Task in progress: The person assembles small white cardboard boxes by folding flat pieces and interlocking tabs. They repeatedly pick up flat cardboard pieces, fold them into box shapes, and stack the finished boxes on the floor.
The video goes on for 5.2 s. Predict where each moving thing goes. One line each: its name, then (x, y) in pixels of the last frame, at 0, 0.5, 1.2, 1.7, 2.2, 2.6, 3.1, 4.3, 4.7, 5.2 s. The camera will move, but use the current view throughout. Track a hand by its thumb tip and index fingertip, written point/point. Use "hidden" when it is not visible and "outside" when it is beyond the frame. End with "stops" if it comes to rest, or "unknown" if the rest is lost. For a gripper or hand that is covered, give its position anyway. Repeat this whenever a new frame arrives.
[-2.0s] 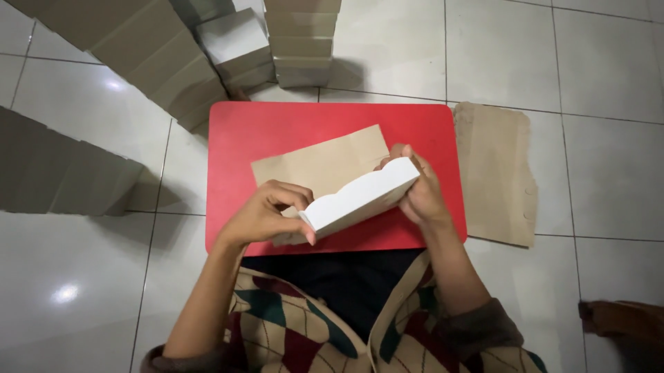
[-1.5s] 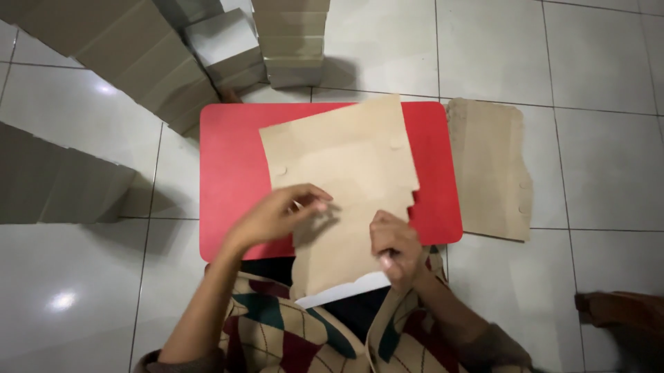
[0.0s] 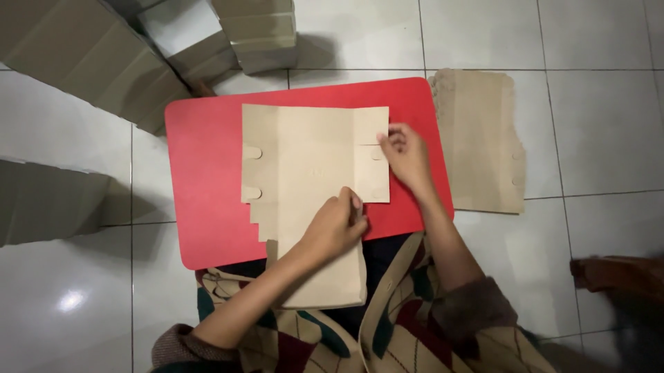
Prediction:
white cardboard box with brown inside: (316, 192) (308, 189) (296, 192) (287, 189) (275, 184) (273, 180) (268, 181) (284, 161) (258, 169) (244, 159)
left hand: (364, 225)/(357, 209) (353, 202)/(352, 177) (361, 200)/(349, 190) (338, 191)/(327, 189) (318, 194)/(317, 182) (316, 194)/(315, 179) (327, 196)/(324, 181) (313, 203)/(315, 200) (310, 194)/(308, 192) (299, 180)/(294, 174)
right hand: (380, 137)/(386, 127) (375, 160)/(378, 156) (364, 179)/(365, 182) (357, 186)/(359, 179) (339, 194)/(346, 194) (333, 190)/(340, 193) (330, 191)/(337, 194) (350, 182)/(352, 185) (332, 181)/(334, 177) (314, 171)/(313, 167)

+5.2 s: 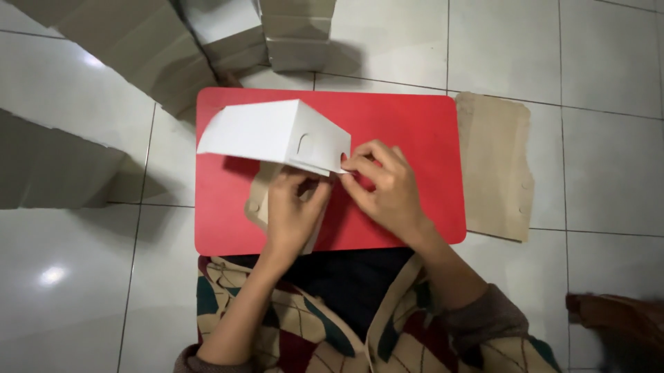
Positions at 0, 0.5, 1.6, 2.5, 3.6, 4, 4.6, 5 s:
white cardboard box with brown inside: (278, 153) (280, 153) (338, 163) (348, 182) (332, 182) (309, 170) (307, 162) (296, 165)
left hand: (329, 180)/(324, 174) (333, 186)/(327, 179) (338, 211)/(337, 211) (361, 204)/(360, 178) (336, 166)/(320, 175) (349, 165)/(337, 155) (374, 177)/(343, 174) (369, 179)/(346, 178)
right hand: (344, 173)/(344, 169) (342, 180)/(346, 178) (391, 232)/(417, 121) (372, 264)/(390, 155) (390, 193)/(396, 169) (389, 199)/(391, 201) (367, 185)/(378, 194) (362, 184)/(370, 191)

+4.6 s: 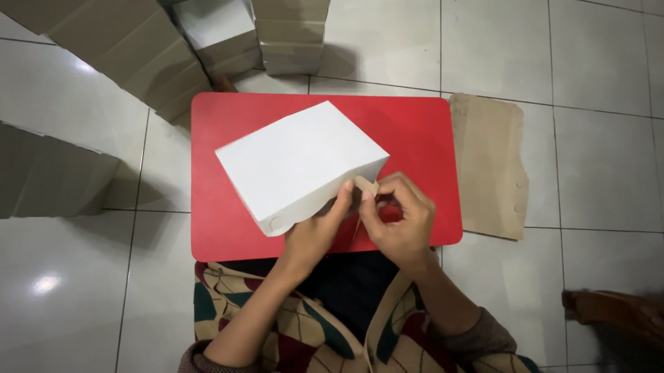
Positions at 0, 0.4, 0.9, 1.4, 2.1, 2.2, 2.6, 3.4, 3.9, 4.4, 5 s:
white cardboard box with brown inside: (303, 168) (292, 171) (292, 168) (306, 160) (292, 181) (291, 181) (292, 177) (295, 171) (299, 171) (311, 176) (330, 170)
left hand: (369, 182)/(339, 180) (365, 184)/(342, 183) (359, 187)/(332, 162) (357, 181)/(314, 172) (350, 204)/(335, 184) (349, 203)/(333, 182) (354, 193)/(332, 187) (346, 196)/(335, 176) (332, 192)/(334, 172) (372, 221)/(364, 183) (276, 168)/(282, 141)
right hand: (363, 190)/(374, 199) (358, 189)/(366, 196) (358, 192)/(361, 187) (341, 200)/(382, 158) (341, 201)/(356, 189) (347, 197)/(354, 191) (351, 190)/(353, 191) (346, 190)/(347, 191) (335, 199)/(343, 203) (376, 185)/(392, 170) (388, 153)/(384, 142)

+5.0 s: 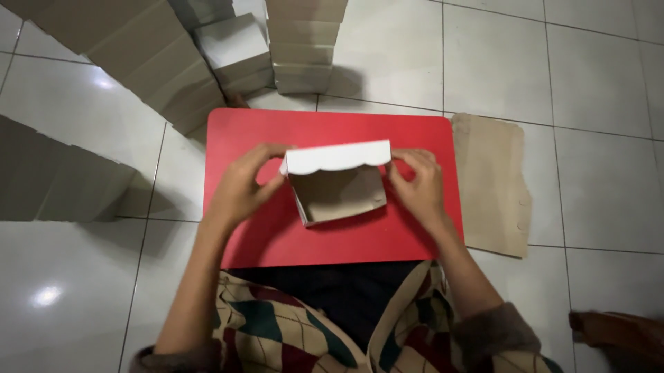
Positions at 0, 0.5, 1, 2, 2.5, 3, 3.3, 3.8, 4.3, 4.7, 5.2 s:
white cardboard box with brown inside: (336, 180) (333, 161) (328, 183) (330, 184) (327, 181) (321, 185) (322, 161) outside outside outside outside
left hand: (285, 177)/(292, 152) (283, 149)/(285, 138) (278, 172)/(291, 159) (299, 233)/(334, 178) (330, 196)/(340, 176) (298, 193)/(271, 162) (296, 161)/(268, 134) outside outside outside outside
right hand: (391, 166)/(387, 155) (380, 151)/(381, 124) (375, 176)/(364, 154) (362, 212)/(377, 192) (355, 174)/(359, 145) (356, 174)/(357, 156) (358, 154)/(362, 139) outside outside outside outside

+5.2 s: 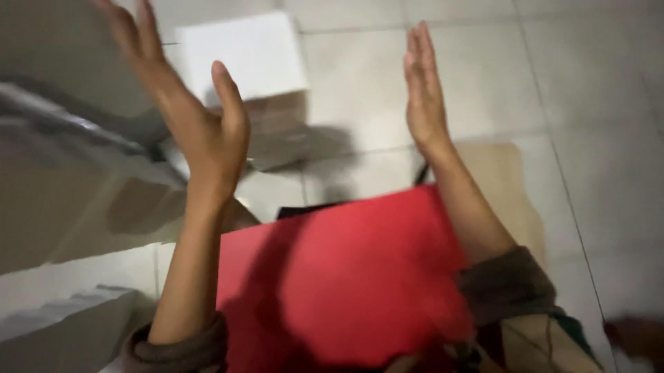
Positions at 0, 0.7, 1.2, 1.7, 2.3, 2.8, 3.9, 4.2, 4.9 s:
flat brown and white cardboard box blank: (498, 192) (464, 204) (455, 185) (460, 182) (390, 212) (324, 241) (335, 245) (341, 281) (335, 269)
left hand: (214, 55)/(137, 5) (478, 242)/(477, 227) (465, 238)/(462, 223) (492, 221)/(481, 219) (396, 309)/(407, 280) (322, 347)/(324, 331) (302, 367)/(316, 348) (302, 365)/(292, 363) (329, 305)/(315, 277)
right hand: (413, 58)/(425, 28) (474, 273)/(487, 237) (486, 265)/(475, 228) (529, 220)/(523, 225) (466, 287)/(443, 274) (377, 328)/(381, 314) (414, 318)/(409, 316) (425, 303)/(434, 291) (367, 282)/(361, 256)

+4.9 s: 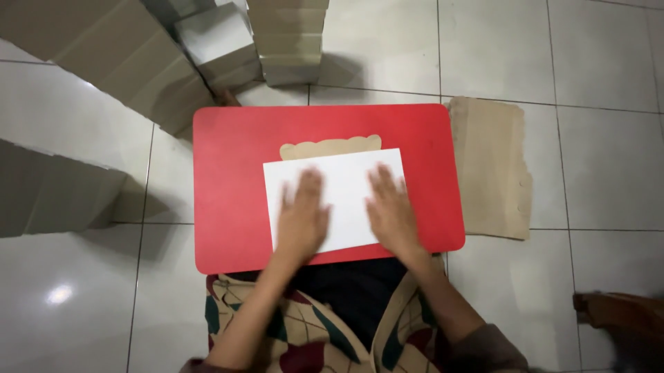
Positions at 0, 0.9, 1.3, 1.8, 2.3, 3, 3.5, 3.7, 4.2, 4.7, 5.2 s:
flat brown and white cardboard box blank: (337, 197) (340, 196) (340, 196) (346, 199) (361, 167) (320, 201) (318, 207) (318, 207) (316, 204) (311, 201) (313, 200)
left hand: (328, 206)/(320, 175) (319, 192)/(309, 161) (334, 188)/(328, 153) (298, 157)/(302, 154) (300, 154)/(304, 150) (393, 215)/(377, 208) (362, 206)/(358, 199) (365, 207)/(360, 203) (364, 205)/(364, 198) (361, 207)/(362, 192) (373, 239)/(387, 193)
right hand: (368, 199)/(367, 173) (334, 168)/(336, 128) (336, 181)/(333, 158) (378, 154)/(378, 144) (438, 139)/(448, 138) (386, 205)/(383, 205) (382, 202)/(391, 205) (372, 209)/(382, 212) (369, 206)/(375, 212) (369, 202)/(375, 205) (380, 192)/(390, 197)

